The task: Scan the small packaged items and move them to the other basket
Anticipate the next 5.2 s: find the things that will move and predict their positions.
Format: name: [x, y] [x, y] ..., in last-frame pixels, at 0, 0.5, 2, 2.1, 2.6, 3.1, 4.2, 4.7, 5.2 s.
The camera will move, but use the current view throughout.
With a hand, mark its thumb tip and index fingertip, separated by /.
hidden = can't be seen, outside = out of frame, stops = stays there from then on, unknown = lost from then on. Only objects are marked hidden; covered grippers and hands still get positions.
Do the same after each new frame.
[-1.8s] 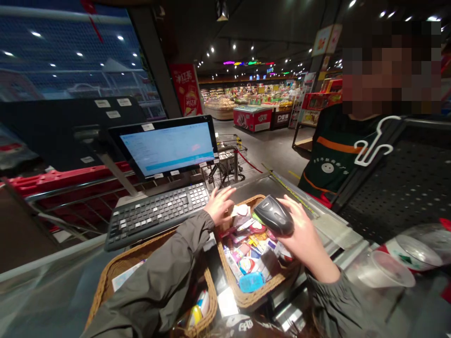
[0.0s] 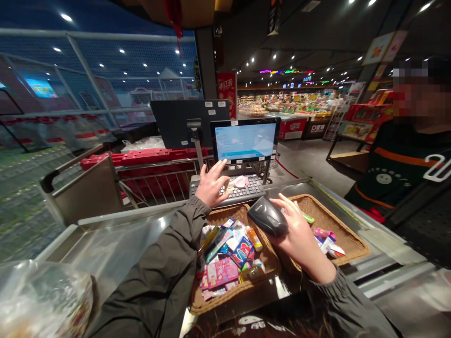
black handheld barcode scanner: [268, 217] [268, 210] [351, 200] [350, 199] [350, 198] [352, 199] [343, 198] [300, 195] [275, 204]
small pink and white candy pack: [240, 181] [229, 213] hidden hidden hidden hidden hidden hidden hidden
small pink and white candy pack: hidden hidden hidden hidden hidden hidden [311, 190] [273, 170] [249, 172]
left hand: [229, 191]/[229, 183] [223, 221]/[222, 213] [311, 223]/[302, 215] [310, 222]/[300, 214] [307, 222]/[298, 214] [309, 224]/[298, 214] [299, 196]/[300, 189] [258, 176]/[260, 169] [234, 181]/[237, 170]
right hand: [269, 230]/[266, 215] [267, 222]/[267, 209] [346, 209]/[349, 198] [346, 208]/[349, 198] [346, 205]/[348, 194] [348, 206]/[350, 195] [339, 207]/[341, 194] [301, 207]/[298, 193] [276, 217]/[273, 200]

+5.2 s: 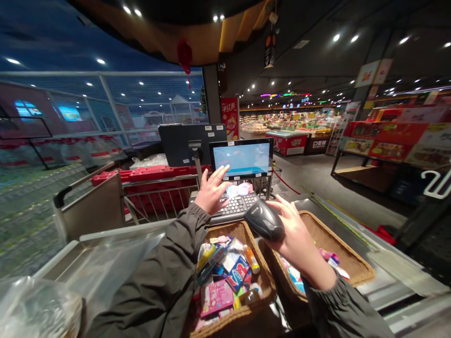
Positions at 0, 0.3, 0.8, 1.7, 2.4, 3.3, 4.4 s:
black handheld barcode scanner: [264, 221] [259, 227] [259, 230] [270, 236] [288, 237] [368, 235] [292, 213]
small pink and white candy pack: [242, 189] [238, 190] [233, 195] [233, 237] hidden hidden hidden
long white stick pack with purple ends: hidden hidden hidden hidden hidden [319, 271] [247, 185]
left hand: [228, 197]/[231, 188] [225, 199]/[227, 189] [221, 205]/[222, 196] [227, 245]/[224, 240] [246, 246]/[246, 234] [309, 277]/[307, 272] [240, 192]/[238, 198]
right hand: [265, 234]/[263, 217] [258, 239]/[256, 223] [260, 244]/[257, 228] [271, 248]/[269, 233] [292, 250]/[288, 231] [364, 244]/[367, 232] [292, 224]/[290, 212]

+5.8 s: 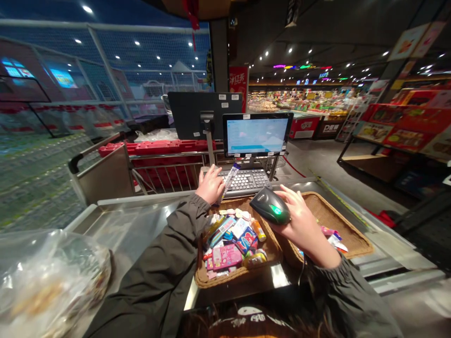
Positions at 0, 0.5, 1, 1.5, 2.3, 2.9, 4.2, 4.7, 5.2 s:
black handheld barcode scanner: [271, 207] [272, 217] [270, 223] [303, 221] [377, 217] [369, 211] [291, 196] [279, 205] [264, 220]
long white stick pack with purple ends: [228, 183] [226, 216] [223, 242] stops
long white stick pack with purple ends: hidden hidden hidden hidden hidden [315, 191] [248, 175] [235, 189] [219, 222]
left hand: [224, 184]/[222, 189] [220, 217]/[220, 220] [219, 243]/[218, 246] [241, 236]/[239, 233] [328, 250]/[322, 244] [313, 198]/[310, 202] [241, 181]/[241, 187] [228, 194]/[228, 200] [213, 225]/[214, 232]
right hand: [271, 219]/[269, 206] [272, 229]/[271, 216] [271, 235]/[268, 222] [303, 231]/[301, 218] [369, 225]/[376, 214] [362, 217]/[367, 207] [290, 209]/[288, 194] [280, 218]/[277, 205] [268, 233]/[263, 218]

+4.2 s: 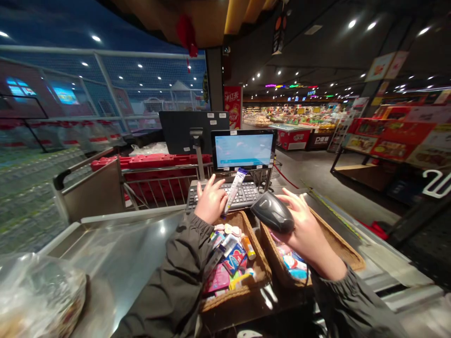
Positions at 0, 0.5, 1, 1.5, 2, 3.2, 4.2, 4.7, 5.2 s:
black handheld barcode scanner: [272, 212] [262, 222] [249, 237] [251, 239] [304, 225] [321, 215] [289, 207] [269, 221] [269, 228]
long white stick pack with purple ends: [234, 190] [221, 204] [205, 240] [207, 250] hidden hidden hidden hidden hidden
long white stick pack with purple ends: hidden hidden hidden hidden hidden [297, 217] [259, 195] [243, 199] [241, 200]
left hand: [226, 197]/[226, 202] [213, 210]/[213, 216] [198, 244]/[199, 252] [195, 260]/[195, 265] [238, 250]/[236, 249] [277, 241]/[282, 239] [243, 184]/[246, 189] [224, 189]/[228, 195] [223, 190]/[226, 197]
right hand: [272, 226]/[269, 209] [262, 235]/[260, 221] [252, 251]/[247, 235] [253, 252]/[249, 236] [302, 238]/[303, 227] [320, 224]/[319, 215] [288, 218]/[287, 204] [270, 233]/[266, 215] [271, 243]/[266, 221]

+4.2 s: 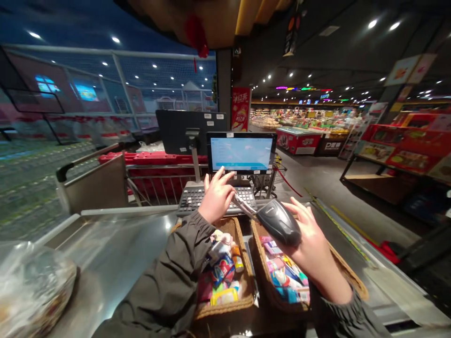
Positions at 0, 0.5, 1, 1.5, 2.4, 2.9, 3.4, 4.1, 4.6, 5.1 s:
black handheld barcode scanner: [278, 223] [252, 237] [251, 247] [242, 251] [235, 251] [303, 249] [322, 246] [314, 231] stops
long white stick pack with purple ends: [245, 207] [224, 210] [221, 213] [202, 227] hidden hidden hidden hidden hidden hidden
left hand: [232, 192]/[235, 197] [210, 196]/[214, 203] [207, 198]/[211, 205] [191, 214]/[194, 220] [191, 232]/[194, 231] [252, 246]/[252, 241] [273, 283]/[286, 276] [276, 277]/[285, 263] [282, 274]/[283, 266] unknown
right hand: [276, 235]/[277, 219] [252, 252]/[250, 230] [251, 264]/[248, 238] [245, 267]/[241, 245] [237, 267]/[234, 249] [300, 263]/[302, 248] [319, 259]/[322, 249] [312, 242]/[313, 231] stops

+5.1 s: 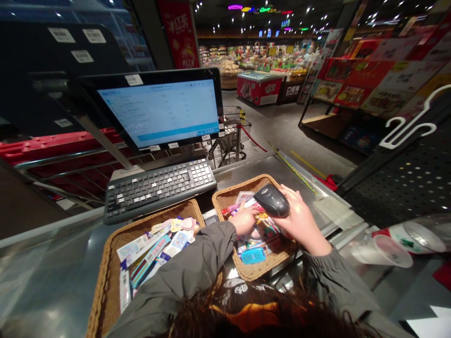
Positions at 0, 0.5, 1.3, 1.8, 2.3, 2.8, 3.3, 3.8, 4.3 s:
black handheld barcode scanner: [271, 200] [272, 204] [187, 260] [174, 268] [187, 252] [194, 256] [236, 231] [273, 210] [277, 203]
white and pink egg-shaped lollipop: hidden [230, 185] [100, 216] [80, 236] [141, 255] [169, 279] [180, 292] hidden hidden
right hand: [269, 212]/[271, 199] [267, 217]/[271, 196] [187, 283]/[180, 251] [182, 288]/[169, 265] [189, 271]/[187, 248] [198, 274]/[193, 252] [236, 249]/[234, 227] [271, 225]/[272, 210] [274, 217]/[275, 201]

